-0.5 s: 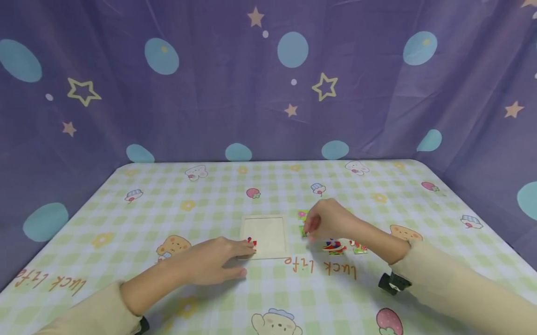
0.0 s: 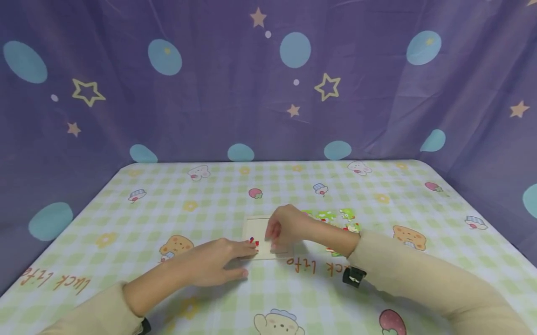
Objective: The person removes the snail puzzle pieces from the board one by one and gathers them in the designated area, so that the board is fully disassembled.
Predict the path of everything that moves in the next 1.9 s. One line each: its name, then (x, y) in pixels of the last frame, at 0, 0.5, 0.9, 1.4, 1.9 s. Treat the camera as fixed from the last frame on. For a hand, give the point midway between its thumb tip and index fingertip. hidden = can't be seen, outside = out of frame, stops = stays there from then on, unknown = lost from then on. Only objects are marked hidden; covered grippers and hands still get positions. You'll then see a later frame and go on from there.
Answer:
red patterned puzzle piece: (275, 231) (266, 234) (265, 234) (261, 233) hidden
left hand: (247, 262) (245, 258) (243, 241) (244, 235) unknown
right hand: (265, 244) (257, 247) (257, 246) (251, 244) unknown

